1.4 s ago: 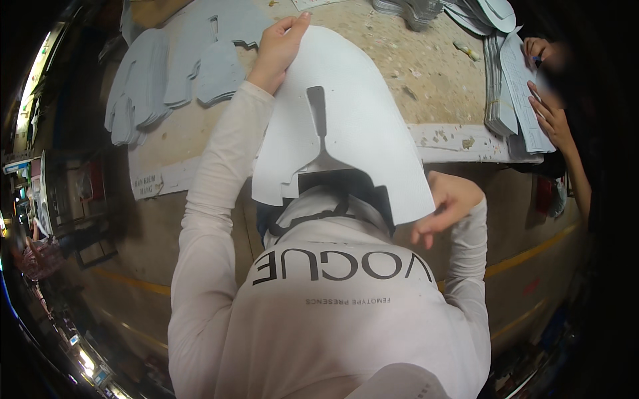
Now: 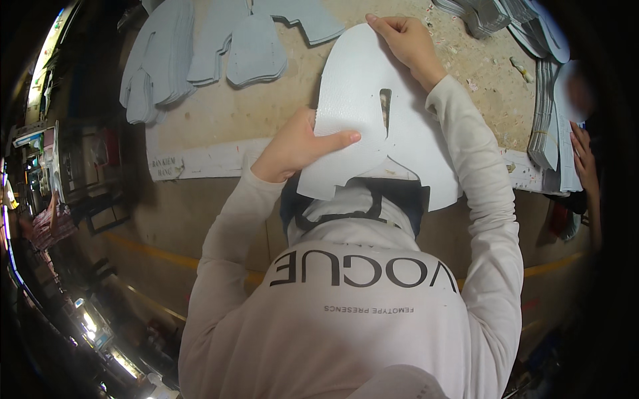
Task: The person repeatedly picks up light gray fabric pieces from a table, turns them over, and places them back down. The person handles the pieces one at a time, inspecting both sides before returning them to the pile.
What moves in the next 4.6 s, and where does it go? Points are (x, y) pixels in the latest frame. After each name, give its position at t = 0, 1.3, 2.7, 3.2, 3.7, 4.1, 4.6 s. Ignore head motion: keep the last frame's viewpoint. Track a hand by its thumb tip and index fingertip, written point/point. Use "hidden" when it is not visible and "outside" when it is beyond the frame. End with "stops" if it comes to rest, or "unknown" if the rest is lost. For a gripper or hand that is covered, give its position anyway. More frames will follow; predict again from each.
light gray U-shaped shoe upper piece: (367, 100) (398, 83) (351, 80) (376, 63) (388, 64) (349, 49) outside
light gray U-shaped shoe upper piece: hidden (339, 66) (418, 61) (386, 58) (397, 59) (364, 40) outside
left hand: (357, 137)/(357, 129) (307, 171)/(307, 132) (321, 85)/(302, 56) (336, 146)/(318, 107) (332, 159)/(324, 121) (269, 129)/(286, 83) (203, 54)/(198, 40)
right hand: (365, 20)/(372, 32) (460, 108)/(455, 71) (480, 98)/(479, 72) (445, 106)/(440, 74) (458, 129)/(467, 95) (459, 83)/(434, 25) outside

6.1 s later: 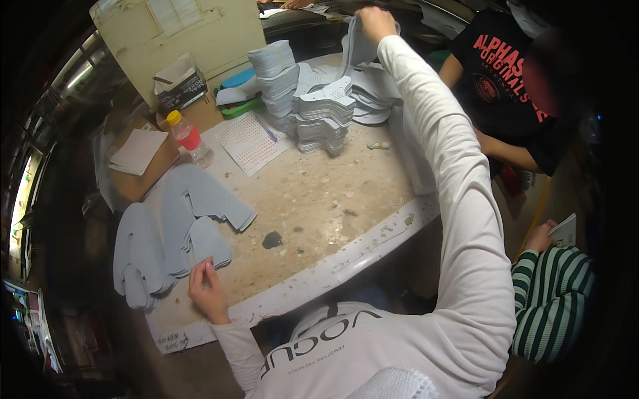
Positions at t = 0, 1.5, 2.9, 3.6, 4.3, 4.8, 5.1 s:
light gray U-shaped shoe upper piece: (357, 45) (344, 220) (345, 214) (345, 214) (323, 199) (394, 130) (386, 159)
light gray U-shaped shoe upper piece: (357, 45) (322, 251) (305, 267) (305, 267) (309, 266) (320, 207) (282, 234)
small gray shoe tongue pieces: hidden hidden (295, 190) (201, 230) (207, 242) stops
left hand: (207, 265)/(209, 260) (328, 215)/(313, 191) (257, 190)/(271, 181) (199, 225)/(190, 219) (288, 236)/(277, 221) (297, 238)/(285, 240) (255, 272)/(246, 277)
right hand: (363, 18)/(357, 16) (326, 200)/(323, 194) (318, 177)/(309, 165) (335, 166)/(326, 157) (351, 184)/(352, 170) (427, 114)/(421, 98) (437, 133)/(431, 106)

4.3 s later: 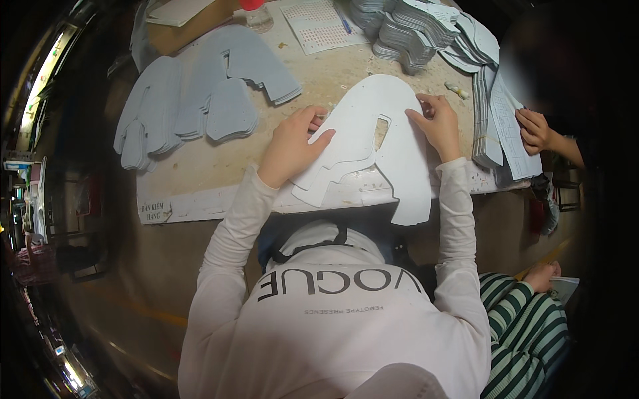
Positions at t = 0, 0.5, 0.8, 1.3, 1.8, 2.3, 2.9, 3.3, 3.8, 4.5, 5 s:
light gray U-shaped shoe upper piece: (381, 110) (497, 83) (478, 104) (354, 136) (359, 126) (357, 137) (357, 138) (350, 130) (347, 124) (356, 138) (361, 142)
light gray U-shaped shoe upper piece: (339, 172) (378, 115) (322, 126) (293, 176) stops
left hand: (327, 130)/(321, 110) (335, 136)/(321, 134) (274, 157)/(261, 159) (274, 122)/(268, 119) (346, 81)/(353, 94) (331, 77)/(354, 92) (330, 78)/(350, 94) (339, 72)/(342, 86) (347, 70)/(337, 79) stops
right hand: (412, 111)/(419, 99) (535, 94)/(539, 76) (541, 117)/(548, 90) (385, 103)/(378, 97) (365, 78)/(354, 80) (374, 78)/(350, 97) (374, 76)/(347, 101) (353, 87)/(352, 92) (340, 90)/(342, 95) (373, 173)/(364, 157) (399, 246)/(397, 250)

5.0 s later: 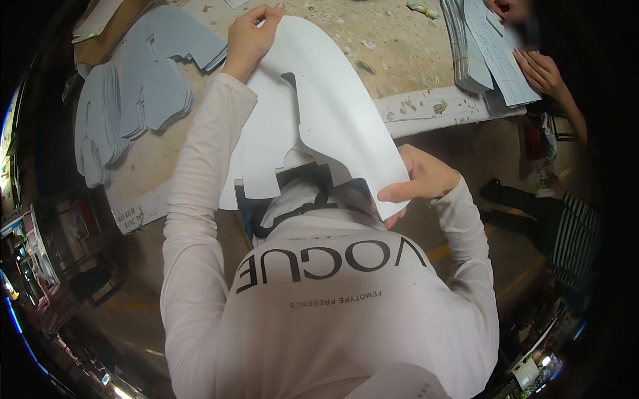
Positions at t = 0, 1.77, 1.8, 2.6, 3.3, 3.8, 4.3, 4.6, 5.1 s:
light gray U-shaped shoe upper piece: (312, 85) (273, 75) (272, 76) (275, 69) (347, 112) stops
light gray U-shaped shoe upper piece: (235, 175) (235, 175) (235, 175) (235, 175) (138, 65) (244, 76) (270, 93) stops
left hand: (281, 8)/(278, 24) (280, 154)/(284, 151) (279, 160)/(283, 156) (218, 128)/(219, 114) (107, 68)/(123, 61) (187, 60)/(214, 47) (231, 34)/(262, 42) (224, 40)/(257, 48) (226, 39)/(256, 46)
right hand: (381, 198)/(380, 202) (278, 19)/(295, 29) (279, 19)/(296, 29) (302, 19)/(299, 16) (320, 15)/(315, 5) (279, 5)/(265, 19) (270, 23)/(258, 43) (273, 21)/(257, 53) (274, 16)/(257, 52)

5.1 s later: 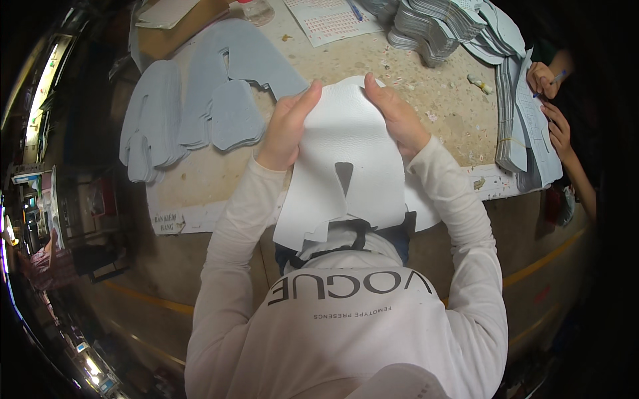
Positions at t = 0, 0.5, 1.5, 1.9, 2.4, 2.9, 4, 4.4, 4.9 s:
light gray U-shaped shoe upper piece: (344, 153) (339, 140) (325, 150) (328, 151) (348, 131) (344, 137) (346, 138) (347, 137) (370, 135)
left hand: (313, 85)/(338, 98) (324, 69)/(319, 86) (281, 55)/(281, 75) (278, 54)/(280, 69) (345, 77)/(348, 76) (342, 100)/(348, 89) (320, 234)/(326, 233) (304, 260)/(312, 256) (287, 230)/(289, 216)
right hand: (363, 77)/(338, 105) (318, 93)/(323, 83) (358, 207)/(374, 207) (394, 258)/(407, 262) (431, 166)/(414, 169) (332, 85)/(331, 82) (334, 74)/(345, 79) (333, 80)/(344, 82) (416, 141)/(407, 120)

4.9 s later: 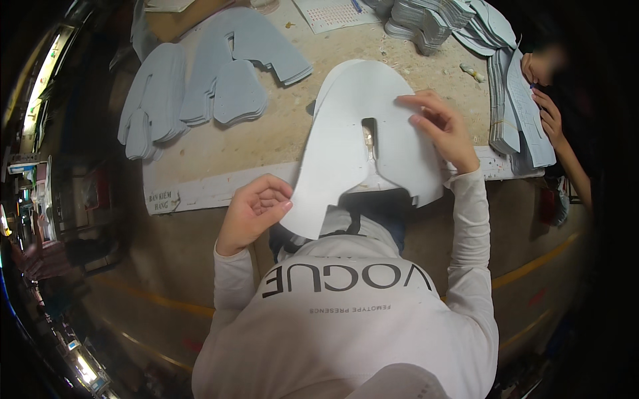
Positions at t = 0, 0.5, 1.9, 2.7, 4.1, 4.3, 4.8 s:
light gray U-shaped shoe upper piece: (332, 82) (363, 130) (366, 84) (358, 94) (228, 28) stops
light gray U-shaped shoe upper piece: (367, 112) (383, 121) (355, 92) (355, 96) hidden hidden hidden
bunch of light gray fabric pieces: hidden hidden hidden hidden (484, 14) (477, 11) outside
left hand: (285, 203)/(287, 189) (361, 162)/(352, 115) (311, 139)/(301, 114) (308, 149)/(314, 127) (239, 112)/(246, 110) (235, 116)/(241, 115) (240, 118)/(246, 117)
right hand: (412, 119)/(403, 99) (430, 112)/(412, 94) (416, 123)/(413, 97) (405, 137)/(396, 101) outside (469, 15)/(481, 13) outside

